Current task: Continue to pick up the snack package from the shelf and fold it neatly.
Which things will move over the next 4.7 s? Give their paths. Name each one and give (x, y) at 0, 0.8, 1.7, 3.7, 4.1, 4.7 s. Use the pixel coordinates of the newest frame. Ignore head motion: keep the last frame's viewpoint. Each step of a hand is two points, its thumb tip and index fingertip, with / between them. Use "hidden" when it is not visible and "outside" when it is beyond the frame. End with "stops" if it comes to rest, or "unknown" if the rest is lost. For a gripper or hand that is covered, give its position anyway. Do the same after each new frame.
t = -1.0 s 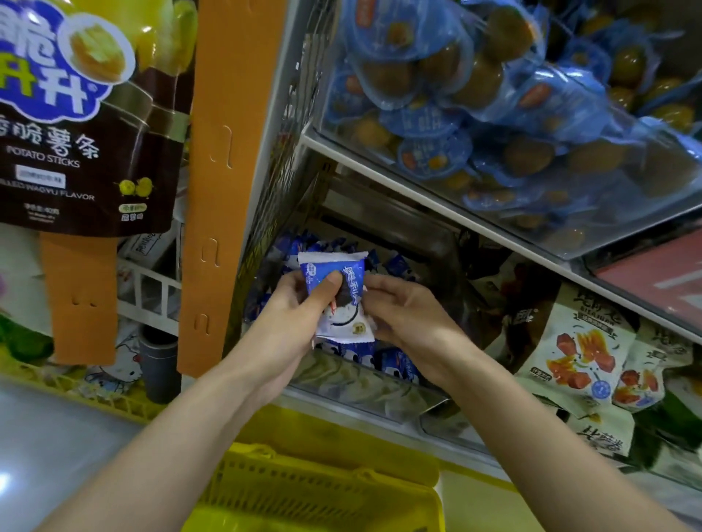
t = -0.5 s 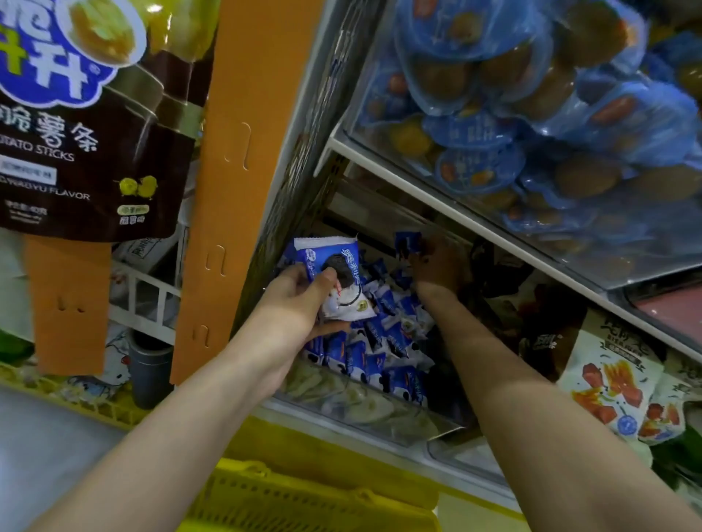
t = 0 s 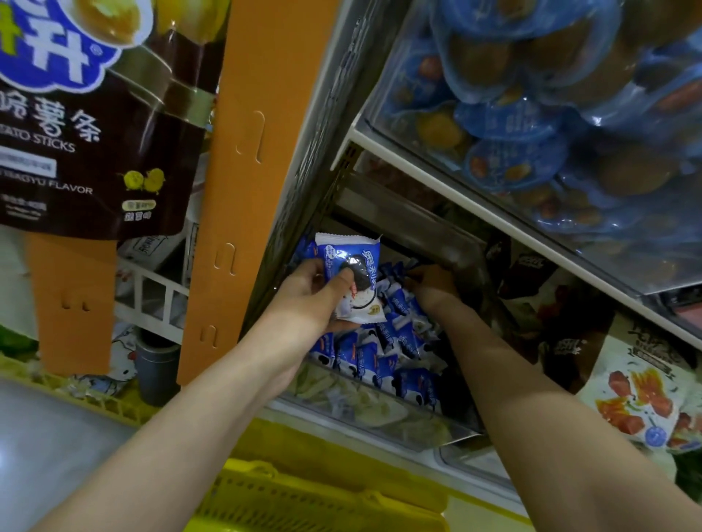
blue and white cookie snack packets: (352, 277) (366, 312) (357, 279) (349, 300) (350, 306) (389, 388)
left hand: (347, 267)/(338, 253) (352, 259)/(365, 275) (346, 274)/(337, 255) (351, 278)/(334, 270) (360, 293)/(340, 268) (395, 396)/(380, 355)
right hand: (406, 278)/(404, 278) (372, 279)/(368, 301) (419, 261)/(422, 264) unknown

